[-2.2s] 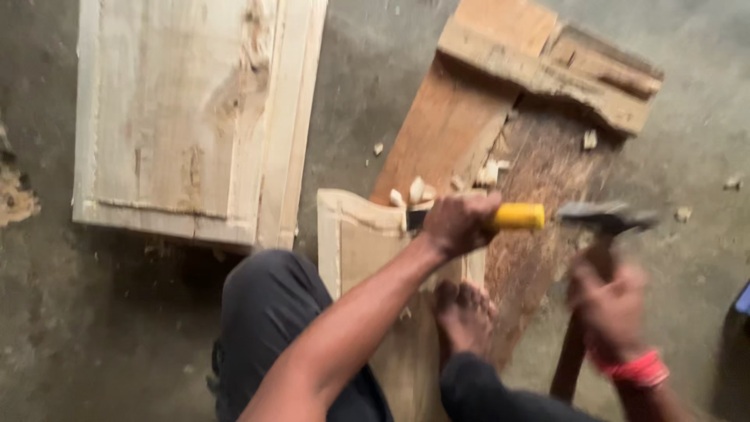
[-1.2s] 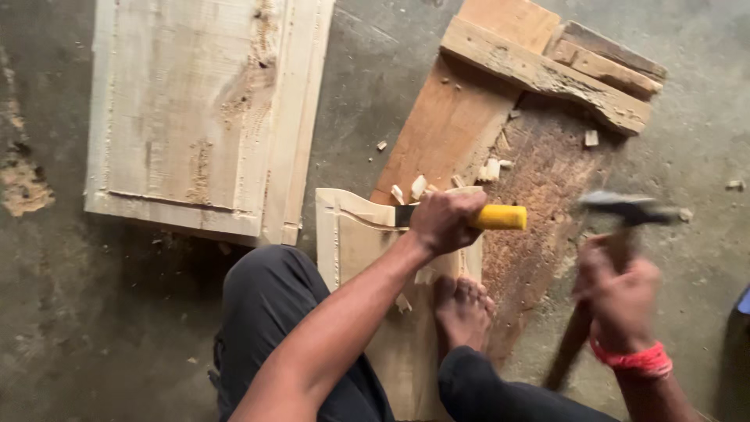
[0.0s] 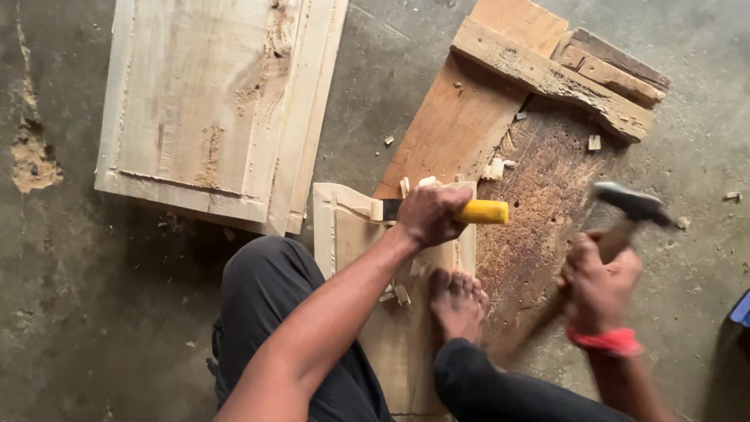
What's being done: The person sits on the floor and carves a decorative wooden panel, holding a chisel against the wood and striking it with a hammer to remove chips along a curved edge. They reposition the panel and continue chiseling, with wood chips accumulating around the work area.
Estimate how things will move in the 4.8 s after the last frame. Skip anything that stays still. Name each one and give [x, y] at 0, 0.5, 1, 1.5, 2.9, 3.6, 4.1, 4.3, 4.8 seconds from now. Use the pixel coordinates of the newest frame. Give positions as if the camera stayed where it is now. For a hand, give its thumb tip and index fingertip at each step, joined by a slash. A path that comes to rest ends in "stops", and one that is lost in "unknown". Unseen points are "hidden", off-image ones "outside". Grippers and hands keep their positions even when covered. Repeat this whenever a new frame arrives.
chisel with yellow handle: [459, 211] [450, 208] [392, 184] [330, 174] [510, 321] [520, 218] stops
hammer with wooden handle: [586, 272] [570, 260] [575, 288] [543, 277] [547, 318] [602, 319] [612, 308] [636, 305] [597, 315]
light wooden panel with curved edge: [393, 307] [393, 307] [393, 307] [394, 308] [413, 315] stops
left hand: [460, 211]/[458, 208] [453, 210]/[450, 204] [391, 188]/[397, 186] [349, 209]/[339, 178] [503, 325]/[514, 309] [526, 214]/[515, 214] [534, 222]/[518, 217] stops
right hand: [559, 251]/[559, 255] [536, 243]/[540, 243] [555, 270]/[560, 269] [532, 254]/[538, 267] [532, 289]/[533, 294] [593, 289]/[606, 264] [616, 276]/[640, 256] [624, 279]/[651, 255] [595, 282]/[629, 256]

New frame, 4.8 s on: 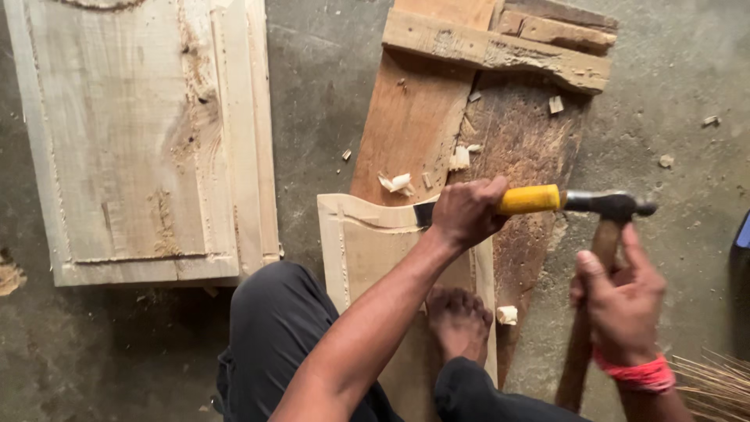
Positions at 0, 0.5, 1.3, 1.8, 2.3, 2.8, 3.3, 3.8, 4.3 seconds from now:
chisel with yellow handle: [499, 202] [497, 203] [492, 202] [488, 202] [481, 201] [478, 201] [471, 208] [467, 209] [456, 215]
hammer with wooden handle: [594, 284] [599, 272] [596, 271] [581, 271] [596, 265] [575, 267] [586, 286] [607, 267] [563, 294]
left hand: [509, 202]/[495, 195] [504, 202]/[492, 196] [504, 207]/[489, 195] [498, 204]/[483, 194] [488, 205]/[478, 194] [486, 202]/[472, 195] [478, 206]/[469, 200] [474, 214]/[463, 202] [461, 214]/[454, 205]
right hand: [585, 251]/[613, 215] [602, 248]/[650, 211] [582, 247]/[602, 222] [593, 241]/[624, 221] [580, 242]/[602, 216] [586, 236]/[609, 226] [566, 257]/[577, 253] [598, 251]/[602, 250] [546, 268]/[551, 274]

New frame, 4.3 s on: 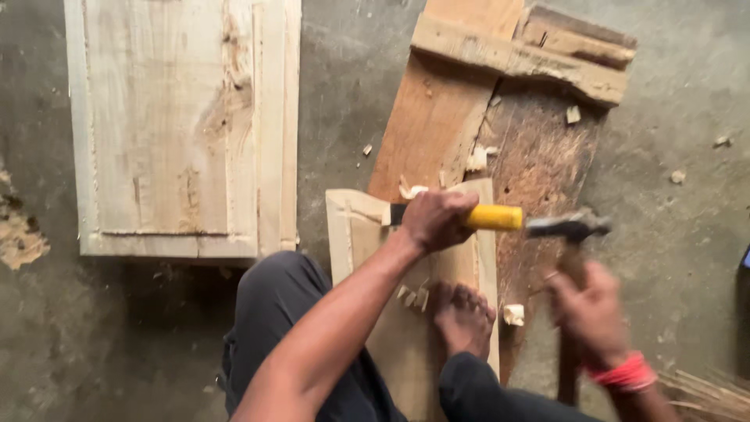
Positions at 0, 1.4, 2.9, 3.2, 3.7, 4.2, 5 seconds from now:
chisel with yellow handle: [468, 217] [439, 216] [367, 198] [376, 200] [430, 248] [531, 230] [527, 228]
hammer with wooden handle: [570, 299] [586, 287] [538, 228] [538, 230] [545, 259] [621, 320] [628, 317]
light wooden panel with curved edge: [418, 316] [418, 316] [438, 318] [446, 316] [447, 308] [445, 320] [445, 320]
left hand: [472, 216]/[467, 207] [446, 219]/[442, 209] [351, 238]/[404, 176] [358, 235]/[414, 176] [435, 251]/[436, 248] [539, 227]/[529, 224] [537, 229]/[527, 220]
right hand: [553, 273]/[559, 279] [552, 269]/[552, 273] [524, 186]/[525, 204] [524, 188]/[525, 207] [531, 234]/[530, 233] [628, 306]/[635, 285] [616, 302]/[620, 293]

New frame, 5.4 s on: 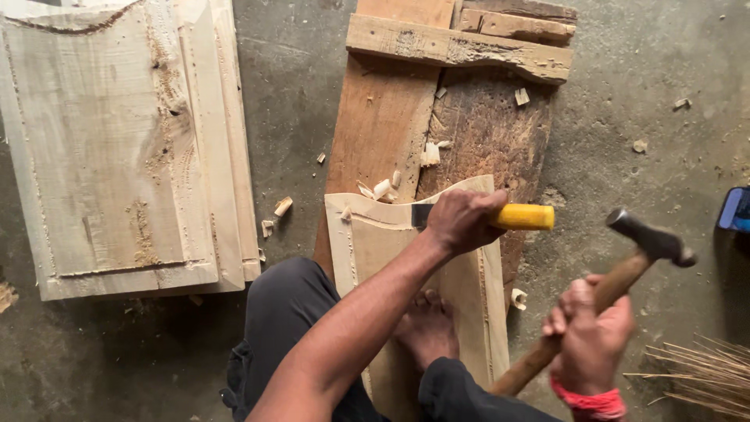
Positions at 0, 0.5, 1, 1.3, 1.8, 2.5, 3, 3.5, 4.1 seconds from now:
chisel with yellow handle: [493, 216] [490, 217] [488, 216] [485, 216] [478, 214] [471, 212] [464, 211] [456, 210] [447, 213]
hammer with wooden handle: [594, 302] [567, 304] [577, 298] [585, 296] [577, 289] [575, 288] [595, 285] [559, 283] [536, 289]
left hand: [504, 217]/[493, 208] [504, 216]/[491, 207] [498, 217]/[485, 209] [494, 217]/[483, 207] [488, 219]/[476, 208] [481, 213]/[470, 205] [470, 210]/[458, 204] [467, 210]/[452, 203] [455, 216]/[445, 208]
right hand: [579, 285]/[588, 281] [545, 285]/[555, 280] [568, 283]/[583, 285] [572, 282]/[592, 283] [546, 278]/[553, 280] [548, 284]/[551, 286] [545, 280]/[549, 293] [530, 280]/[531, 287] [513, 284]/[521, 296]

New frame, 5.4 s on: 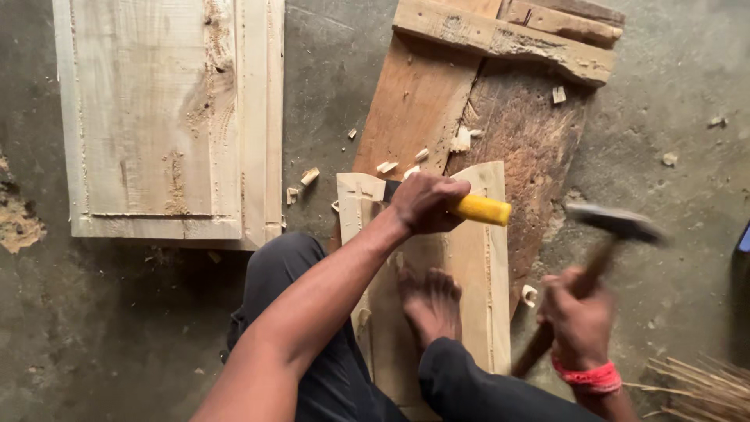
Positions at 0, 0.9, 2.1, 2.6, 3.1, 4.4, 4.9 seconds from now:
chisel with yellow handle: [457, 203] [451, 198] [438, 188] [511, 244] [510, 202] [503, 205] [499, 205]
hammer with wooden handle: [580, 287] [578, 271] [560, 259] [579, 305] [602, 303] [593, 290] [595, 289]
left hand: [463, 207]/[454, 196] [458, 200]/[448, 191] [443, 196]/[438, 187] [516, 242]/[507, 238] [520, 197]/[509, 194] [514, 207]/[502, 197] [506, 206]/[501, 194]
right hand: [540, 281]/[547, 286] [544, 265]/[556, 271] [543, 244]/[554, 256] [573, 282]/[567, 282] [594, 276]/[622, 243] [591, 266]/[632, 241] [577, 264]/[609, 246]

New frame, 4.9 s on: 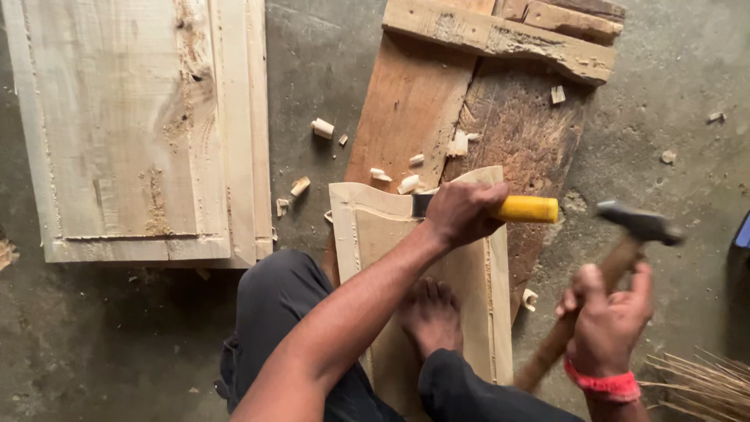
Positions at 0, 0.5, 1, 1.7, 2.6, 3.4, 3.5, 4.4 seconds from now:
chisel with yellow handle: [496, 207] [491, 207] [487, 206] [492, 210] [487, 212] [480, 212] [479, 211] [473, 212]
hammer with wooden handle: [595, 293] [570, 300] [613, 285] [581, 301] [573, 300] [596, 292] [612, 295] [605, 299]
left hand: [503, 208]/[497, 196] [500, 206]/[489, 198] [499, 209]/[488, 201] [500, 210]/[489, 201] [493, 213]/[483, 204] [486, 220]/[478, 206] [487, 219]/[478, 205] [481, 218]/[470, 205]
right hand: [577, 268]/[608, 248] [555, 273]/[573, 262] [609, 261]/[636, 250] [573, 278]/[597, 269] [573, 278]/[589, 279] [565, 267]/[575, 269] [600, 272]/[620, 275] [578, 278]/[592, 284]

